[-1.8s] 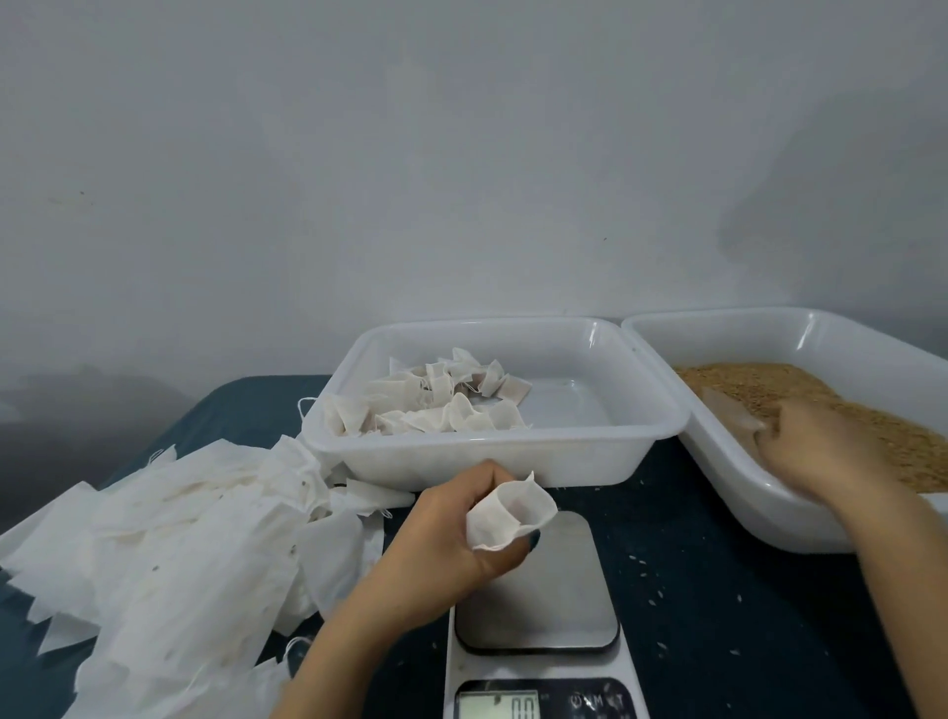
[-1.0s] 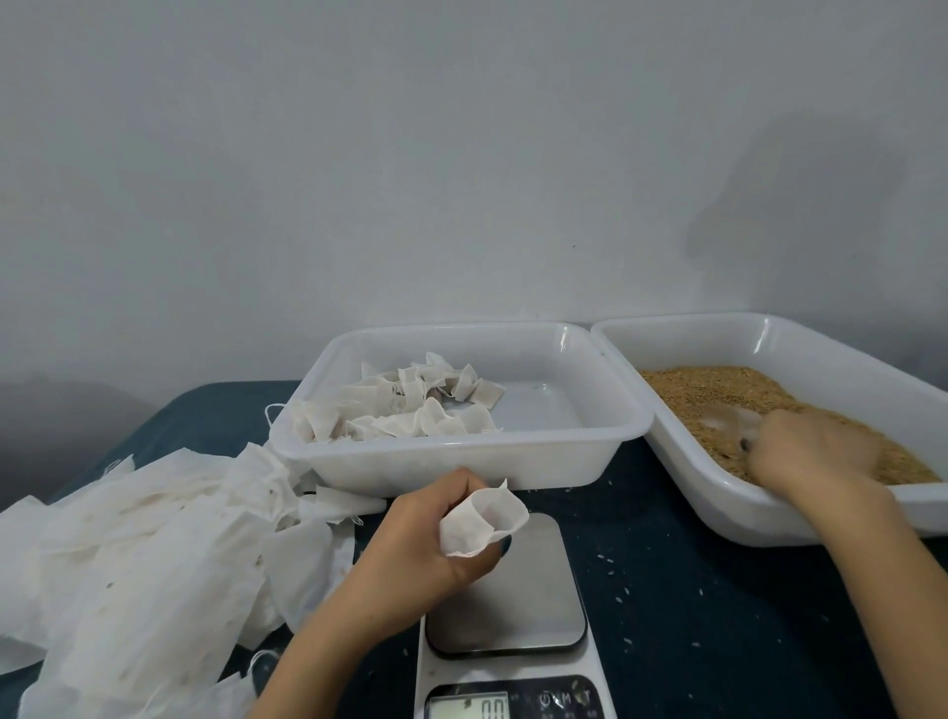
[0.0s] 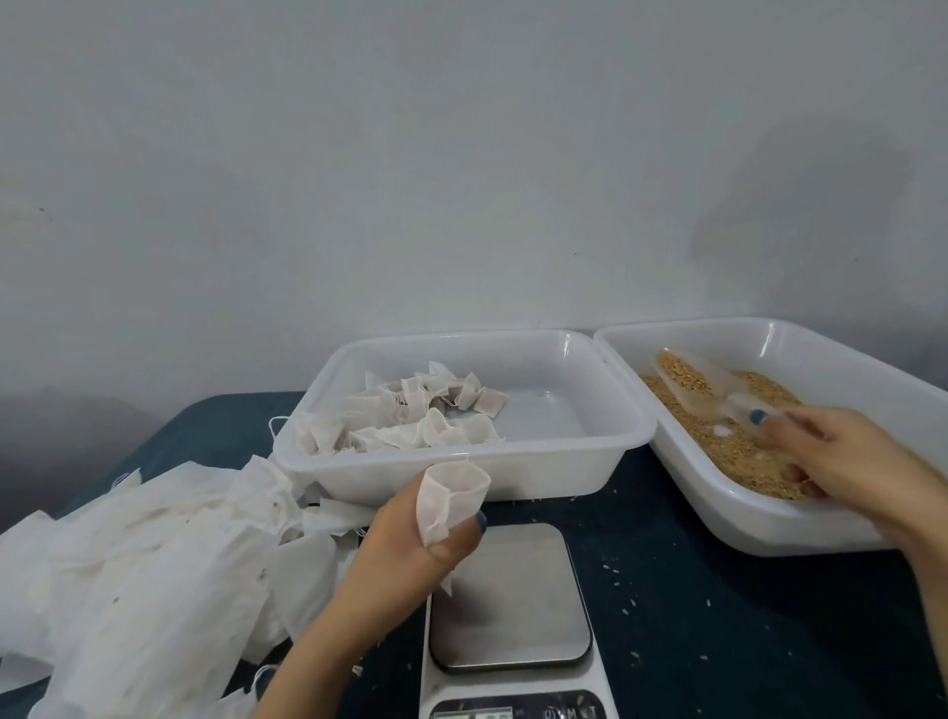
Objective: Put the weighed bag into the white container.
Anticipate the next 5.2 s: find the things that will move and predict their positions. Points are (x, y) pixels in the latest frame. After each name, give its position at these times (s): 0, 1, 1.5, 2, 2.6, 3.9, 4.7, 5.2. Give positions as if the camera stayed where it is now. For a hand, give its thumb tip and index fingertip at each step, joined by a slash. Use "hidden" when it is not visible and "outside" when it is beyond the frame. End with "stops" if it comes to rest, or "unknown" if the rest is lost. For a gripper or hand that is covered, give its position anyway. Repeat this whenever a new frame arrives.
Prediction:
clear plastic scoop: (711, 391) (558, 489) (565, 479) (571, 475) (572, 466) (722, 415) (719, 448) (719, 448)
white drawstring filter bag: (449, 506) (440, 513) (459, 542) (464, 550) (465, 548) (423, 516) (517, 558) (469, 583)
left hand: (481, 518)/(471, 518) (473, 531)/(445, 509) (508, 562)/(491, 526) (513, 568)/(502, 540) (515, 568)/(504, 541) (427, 471)/(462, 502) (495, 502)/(526, 508) (418, 470)/(459, 480)
right hand: (759, 419)/(743, 436) (638, 478)/(617, 463) (647, 439)/(624, 409) (654, 416)/(629, 388) (679, 382)/(641, 362) (755, 436)/(729, 412) (537, 511)/(515, 500) (552, 513)/(554, 535)

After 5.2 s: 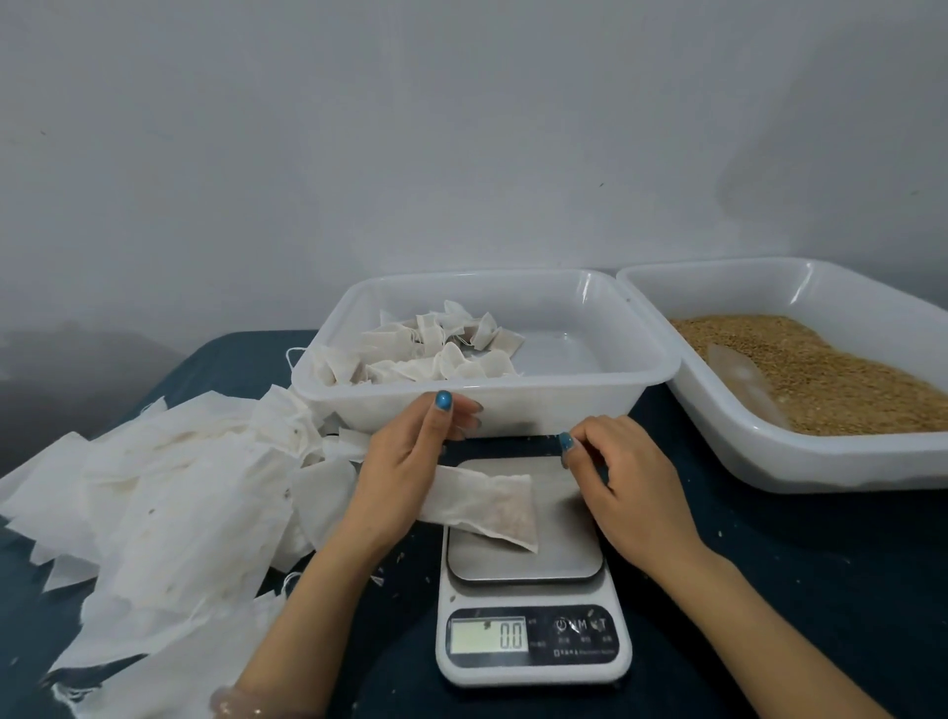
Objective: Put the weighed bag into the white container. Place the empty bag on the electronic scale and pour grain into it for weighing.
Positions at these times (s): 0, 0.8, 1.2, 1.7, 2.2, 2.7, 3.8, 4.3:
white drawstring filter bag: (486, 506) (491, 506) (519, 394) hidden hidden hidden hidden hidden
white drawstring filter bag: hidden hidden hidden hidden hidden hidden (338, 384) (506, 471)
left hand: (436, 397)/(476, 409) (478, 462)/(463, 463) (503, 358)/(532, 359) (546, 353)/(515, 393) (485, 397)/(475, 424) (382, 432)/(386, 437) (287, 342)/(295, 348) (494, 407)/(500, 426)
right hand: (569, 444)/(570, 465) (568, 450)/(591, 487) (570, 447)/(592, 485) (566, 453)/(584, 485) (564, 452)/(582, 486) (563, 455)/(585, 488) (551, 452)/(551, 478) (520, 481)/(513, 470)

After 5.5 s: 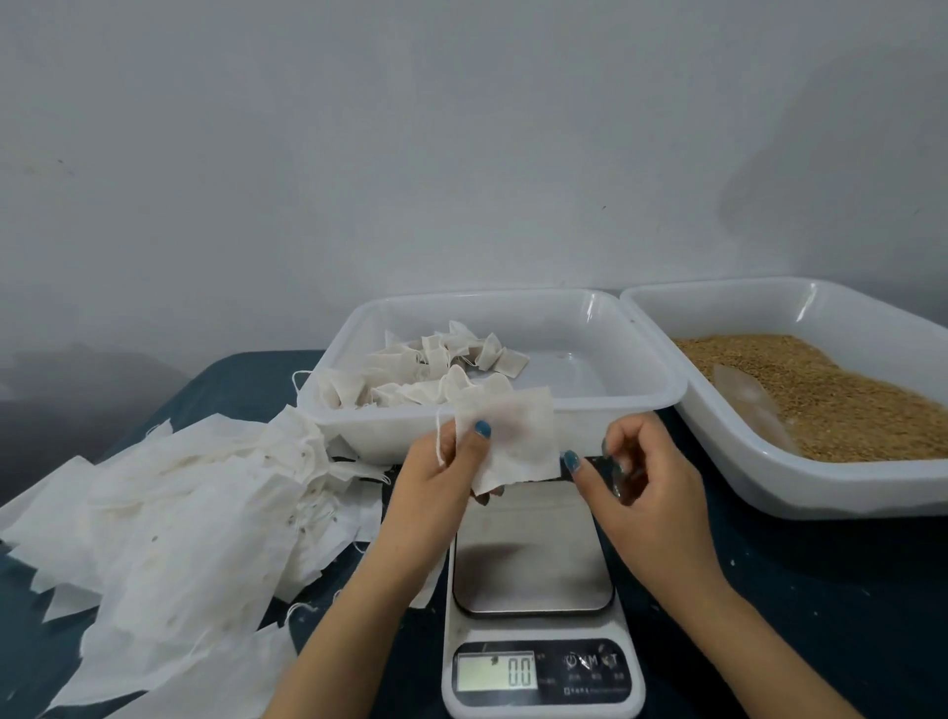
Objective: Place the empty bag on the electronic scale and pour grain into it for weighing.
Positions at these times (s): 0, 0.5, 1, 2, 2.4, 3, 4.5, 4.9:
white drawstring filter bag: (507, 437) (547, 448) (545, 445) (552, 453) (561, 450) (550, 466) (518, 496) (524, 498)
left hand: (479, 427)/(493, 457) (562, 511)/(563, 391) (563, 517)/(546, 395) (562, 531)/(552, 400) (547, 475)/(561, 418) (531, 483)/(567, 448) (535, 524)/(525, 483) (542, 532)/(529, 494)
right hand: (572, 458)/(600, 462) (541, 486)/(534, 462) (536, 487)/(530, 467) (536, 486)/(536, 476) (559, 486)/(553, 481) (551, 487)/(550, 491) (564, 483)/(556, 485) (566, 482)/(553, 424)

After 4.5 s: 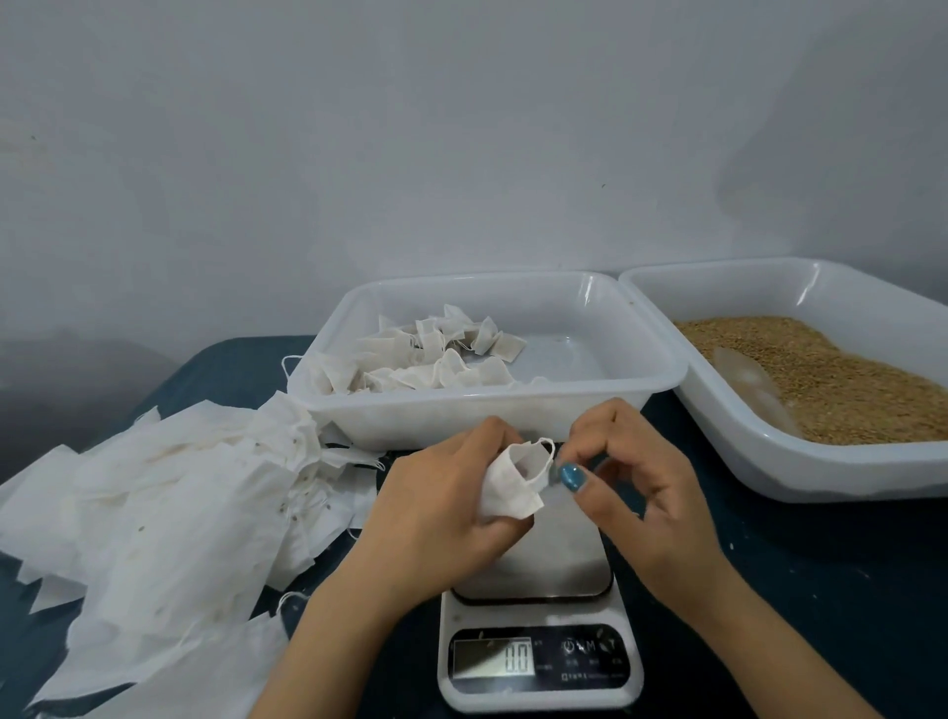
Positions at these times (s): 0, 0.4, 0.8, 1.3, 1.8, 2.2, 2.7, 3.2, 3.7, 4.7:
clear plastic scoop: (755, 390) (755, 390) (755, 390) (755, 390) (745, 376) (826, 361) (762, 397) (765, 345) (657, 331) (579, 427)
white drawstring filter bag: (514, 482) (520, 484) (543, 512) (527, 493) (526, 495) (516, 498) (516, 499) (504, 495) (471, 464) (470, 481)
left hand: (532, 510)/(522, 468) (539, 518)/(526, 480) (555, 547)/(554, 499) (546, 526)/(537, 482) (539, 531)/(533, 489) (531, 531)/(521, 490) (530, 531)/(522, 492) (521, 527)/(515, 484) (506, 488)/(486, 453) (509, 505)/(479, 472)
right hand: (562, 468)/(554, 470) (564, 467)/(551, 408) (576, 437)/(552, 432) (698, 360)/(686, 340) (747, 396)/(792, 427) (851, 386)/(864, 369) (779, 401)/(796, 430) (804, 359)/(807, 394) (763, 378)/(715, 354) (681, 391)/(636, 361)

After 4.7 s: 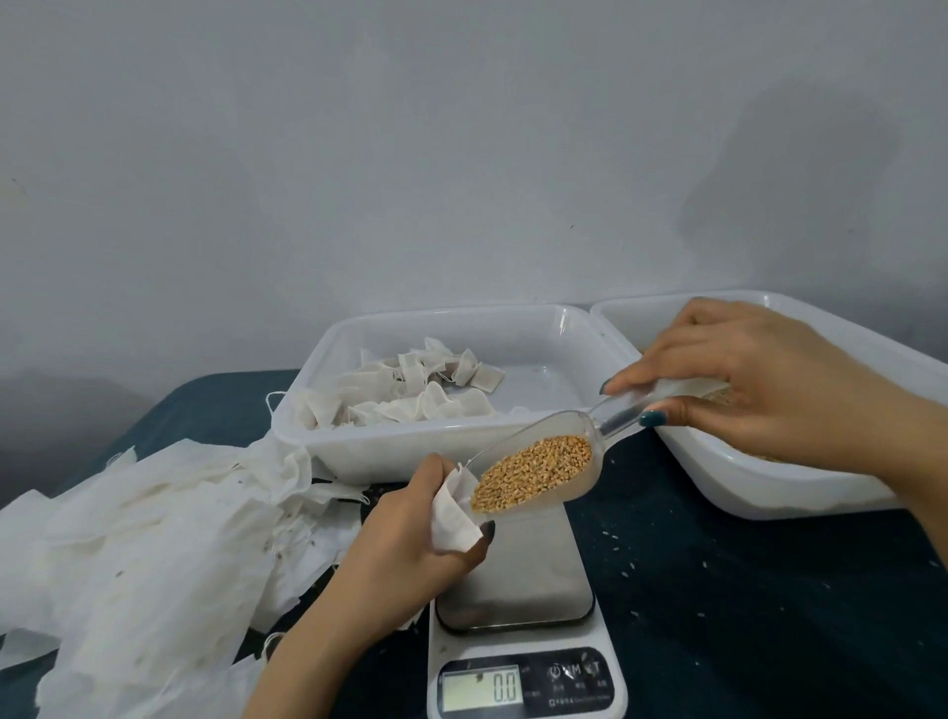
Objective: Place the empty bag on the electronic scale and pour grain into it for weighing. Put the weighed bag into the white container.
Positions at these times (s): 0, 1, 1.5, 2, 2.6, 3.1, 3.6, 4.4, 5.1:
clear plastic scoop: (555, 457) (555, 448) (555, 448) (570, 452) (709, 389) (720, 408) (731, 428) stops
white drawstring filter bag: (455, 511) (456, 521) (450, 517) (436, 492) (431, 495) (468, 489) (501, 524) (497, 548) (497, 548)
left hand: (493, 533)/(464, 502) (504, 539)/(483, 501) (502, 528)/(478, 494) (485, 508)/(459, 490) (431, 457)/(459, 478) (472, 448)/(499, 426) (485, 461)/(517, 454) (474, 472)/(481, 453) (463, 465)/(463, 455)
right hand: (647, 419)/(606, 392) (643, 380)/(603, 368) (656, 377)/(609, 361) (675, 442)/(640, 415) (781, 408)/(777, 428) (625, 411)/(610, 390) (512, 484)/(505, 509) (541, 482)/(541, 493) (546, 485)/(546, 499)

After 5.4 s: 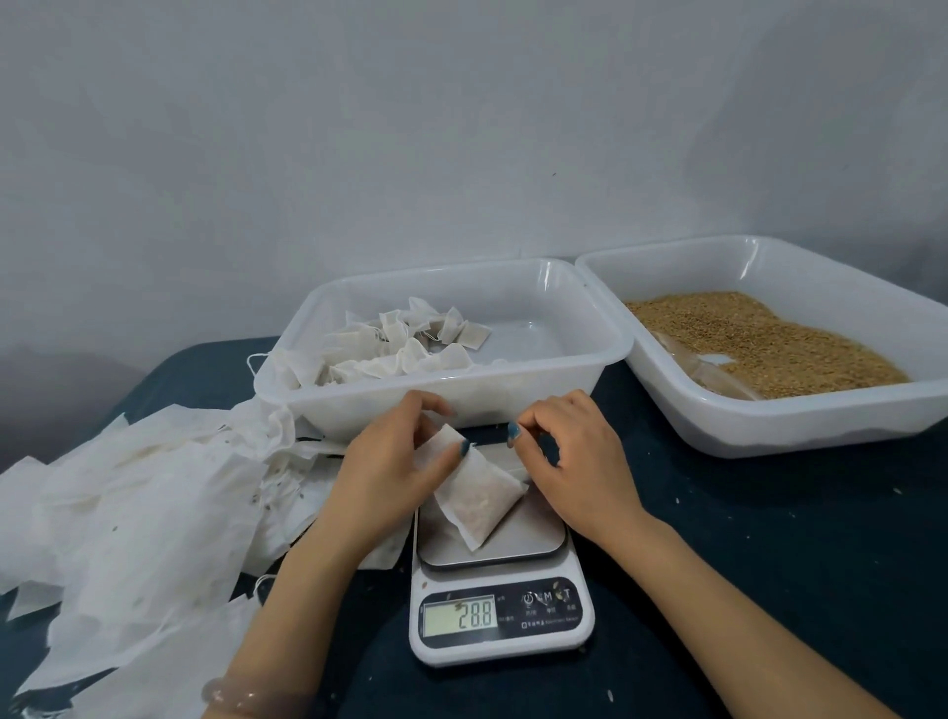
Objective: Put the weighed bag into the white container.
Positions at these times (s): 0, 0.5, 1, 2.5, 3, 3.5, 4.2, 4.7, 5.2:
white drawstring filter bag: (476, 491) (484, 306) hidden hidden hidden hidden hidden hidden hidden
white drawstring filter bag: (385, 546) (385, 546) (385, 546) (463, 403) (482, 429) (474, 450) (463, 442) (467, 438) (470, 434)
left hand: (463, 440)/(454, 417) (465, 268)/(478, 242) (485, 359)/(501, 355) (428, 400)/(419, 397) (525, 500)/(482, 372) (485, 485)/(466, 424) (482, 468)/(458, 425) (477, 469)/(465, 418) (476, 471)/(469, 428)
right hand: (519, 431)/(518, 442) (530, 416)/(527, 425) (526, 420)/(524, 427) (501, 421)/(486, 415) (502, 434)/(498, 435) (493, 446)/(511, 439) (488, 447)/(481, 439) (498, 425)/(486, 427) (490, 426)/(489, 425)

